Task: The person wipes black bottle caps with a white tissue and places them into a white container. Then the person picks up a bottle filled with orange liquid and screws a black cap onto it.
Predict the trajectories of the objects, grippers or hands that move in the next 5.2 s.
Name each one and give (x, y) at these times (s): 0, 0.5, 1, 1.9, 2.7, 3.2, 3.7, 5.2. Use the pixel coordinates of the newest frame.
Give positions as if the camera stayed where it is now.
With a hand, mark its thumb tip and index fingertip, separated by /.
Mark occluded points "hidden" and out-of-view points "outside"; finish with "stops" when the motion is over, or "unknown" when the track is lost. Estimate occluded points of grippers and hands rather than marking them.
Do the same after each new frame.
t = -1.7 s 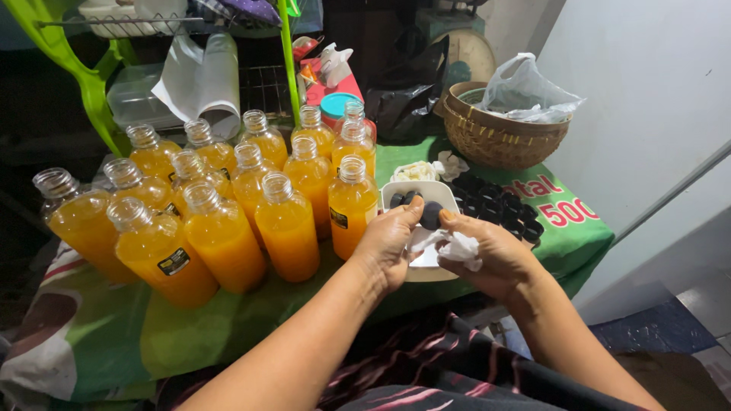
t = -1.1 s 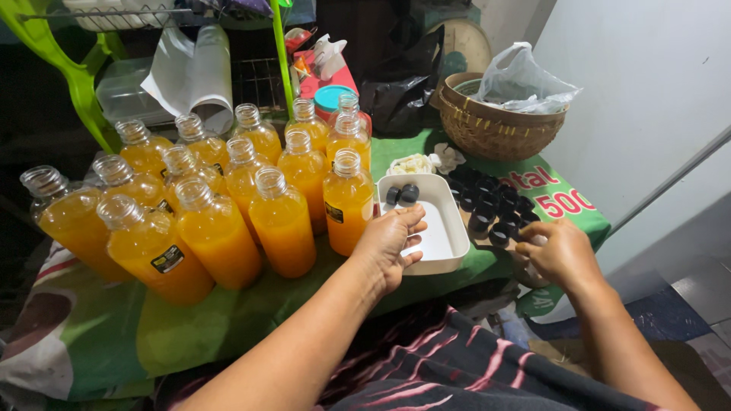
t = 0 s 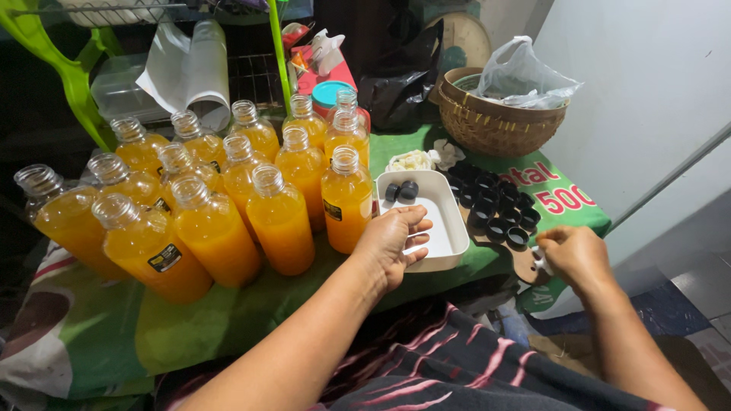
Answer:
white tissue: (541, 260) (538, 266) (536, 256) hidden hidden hidden hidden (433, 237)
black bottle cap: (408, 191) (408, 191) (408, 191) (411, 187) (392, 211) (392, 216) (399, 214) (420, 214)
left hand: (422, 209)/(425, 211) (422, 209)/(425, 211) (423, 210)/(426, 211) (416, 217)/(419, 218) (412, 219)/(417, 223) (407, 218)/(412, 222) (404, 215)/(413, 224) (412, 201)/(417, 199)
right hand: (539, 240)/(539, 237) (515, 283)/(542, 250) (513, 270)/(539, 247) (411, 195)/(413, 174) (404, 216)/(398, 200) (402, 229)/(397, 214) (399, 224)/(395, 207) (435, 221)/(422, 202)

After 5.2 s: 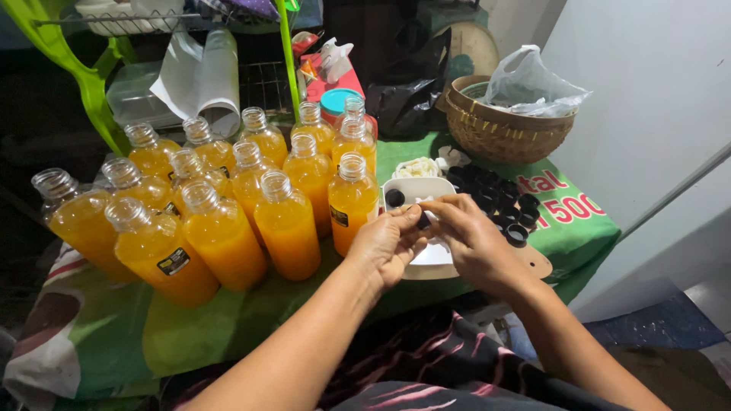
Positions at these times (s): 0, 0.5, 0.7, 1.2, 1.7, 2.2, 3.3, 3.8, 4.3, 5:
white tissue: (436, 242) (457, 222) (454, 227) (454, 227) (455, 225) (451, 230) (435, 215) (432, 223) (435, 224) (444, 239)
black bottle cap: (423, 219) (441, 200) (436, 218) (435, 219) (438, 219) (435, 224) (418, 227) (411, 229) (414, 233) (426, 230)
left hand: (416, 207)/(421, 204) (444, 207)/(447, 200) (439, 203)/(443, 215) (441, 199)/(440, 220) (443, 200)/(440, 216) (440, 203)/(437, 223) (437, 238)/(425, 221) (436, 244)/(435, 226) (433, 251)/(435, 241) (434, 230)/(424, 220)
right hand: (438, 227)/(425, 207) (458, 210)/(456, 193) (450, 214)/(449, 199) (452, 215)/(453, 201) (456, 213)/(455, 198) (451, 219)/(450, 207) (432, 223)/(426, 209) (425, 233)/(418, 221) (423, 231)/(418, 225) (445, 220)/(432, 220)

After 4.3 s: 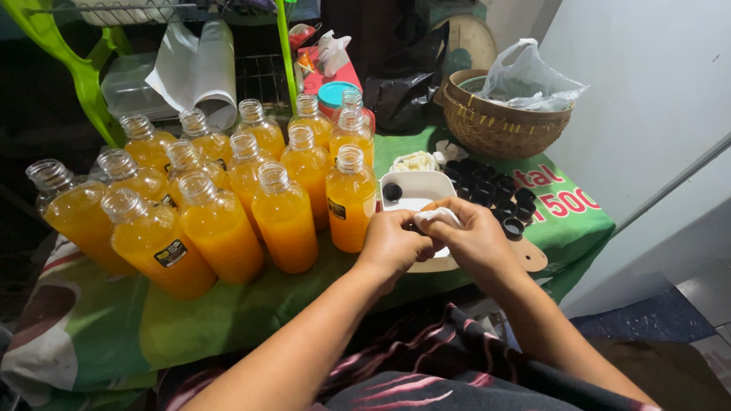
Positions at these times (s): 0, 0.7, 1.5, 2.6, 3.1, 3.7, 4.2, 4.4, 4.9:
white tissue: (435, 217) (443, 232) (507, 230) (450, 165) (451, 194) (452, 241) (441, 181) (434, 185) (446, 195)
black bottle cap: (413, 226) (426, 223) (497, 213) hidden hidden hidden hidden hidden hidden
black bottle cap: (392, 192) (392, 192) (392, 192) (392, 192) (386, 201) (420, 203) (435, 197) (418, 190) (434, 188)
left hand: (432, 244)/(435, 234) (433, 223)/(423, 213) (428, 230)/(427, 227) (424, 234)/(422, 232) (416, 232)/(416, 232) (419, 202)/(419, 204) (420, 201)/(425, 196) (408, 191)/(417, 185) (434, 185)/(440, 177)
right hand: (423, 223)/(418, 217) (445, 213)/(432, 213) (510, 203)/(504, 194) (437, 165)/(445, 149) (394, 210)/(390, 199) (429, 216)/(425, 218) (435, 156)/(444, 151) (429, 197)/(421, 173) (448, 191)/(438, 173)

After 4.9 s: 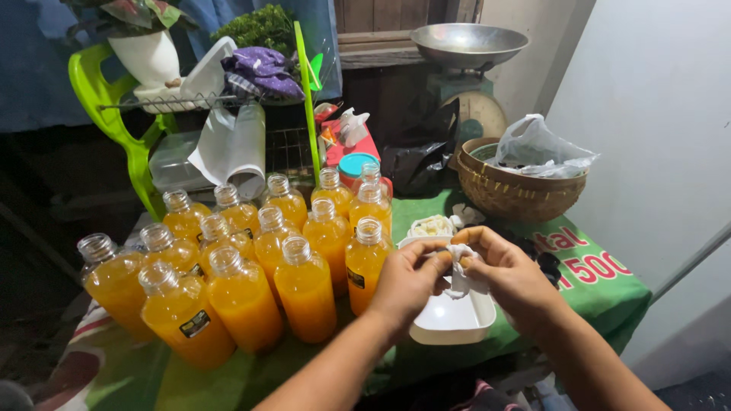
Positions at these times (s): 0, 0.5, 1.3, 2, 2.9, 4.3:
white tissue: (461, 267) (472, 279) (469, 263) (460, 272) (452, 280) (484, 330)
black bottle cap: (445, 267) (457, 261) (438, 264) (443, 269) (442, 291) (444, 294)
left hand: (449, 257)/(454, 249) (458, 271)/(462, 254) (433, 247)/(442, 242) (437, 254)/(440, 256) (443, 270)/(447, 277) (433, 285)/(436, 291)
right hand: (462, 264)/(452, 245) (474, 274)/(464, 251) (482, 264)/(474, 244) (461, 264)/(456, 251) (455, 275)/(448, 266) (449, 297)/(447, 299)

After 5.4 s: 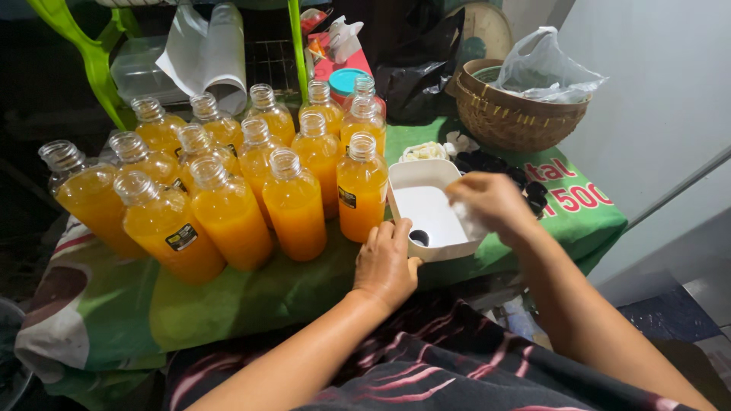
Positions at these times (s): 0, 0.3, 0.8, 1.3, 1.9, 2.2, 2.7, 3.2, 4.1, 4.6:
white tissue: (468, 217) (503, 209) (481, 177) (419, 126) (393, 161) (393, 168) (409, 195) (402, 202) (410, 206) (422, 191)
left hand: (417, 265)/(408, 228) (416, 267)/(400, 210) (425, 265)/(396, 206) (421, 271)/(399, 208) (423, 271)/(399, 208) (424, 272)/(399, 209) (423, 272)/(399, 210) (419, 268)/(400, 209) (419, 265)/(406, 220) (422, 266)/(395, 209)
right hand: (454, 191)/(448, 195) (516, 196)/(511, 185) (503, 181)/(508, 174) (439, 133)/(439, 128) (399, 149)/(401, 145) (390, 152)/(391, 147) (412, 183)/(411, 179) (409, 211)/(410, 207) (424, 217)/(418, 215) (464, 191)/(462, 182)

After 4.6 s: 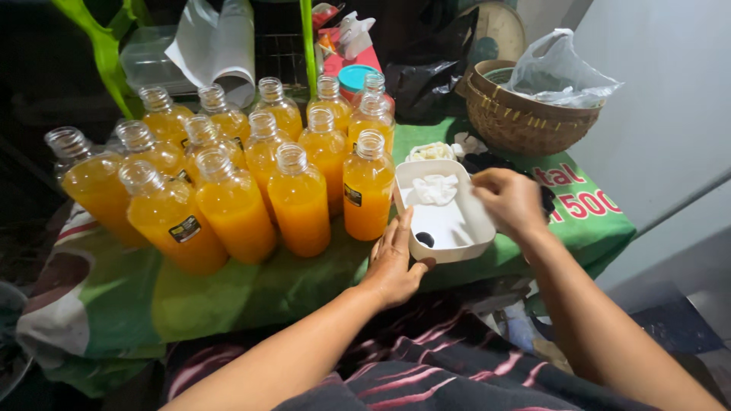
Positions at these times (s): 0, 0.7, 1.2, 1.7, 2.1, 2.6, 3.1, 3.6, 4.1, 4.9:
black bottle cap: hidden hidden hidden hidden (509, 219) (481, 202) (473, 222) (466, 240) (466, 240) hidden
black bottle cap: hidden hidden hidden hidden hidden hidden hidden (492, 204) (492, 206) (423, 217)
right hand: (477, 191)/(475, 182) (528, 229)/(533, 224) (452, 242)/(451, 238) (463, 219)/(463, 218) (507, 217)/(515, 208) (484, 211)/(482, 208) (448, 241)/(468, 250) (496, 213)/(493, 207) (495, 212)/(491, 210) (422, 234)/(423, 234)

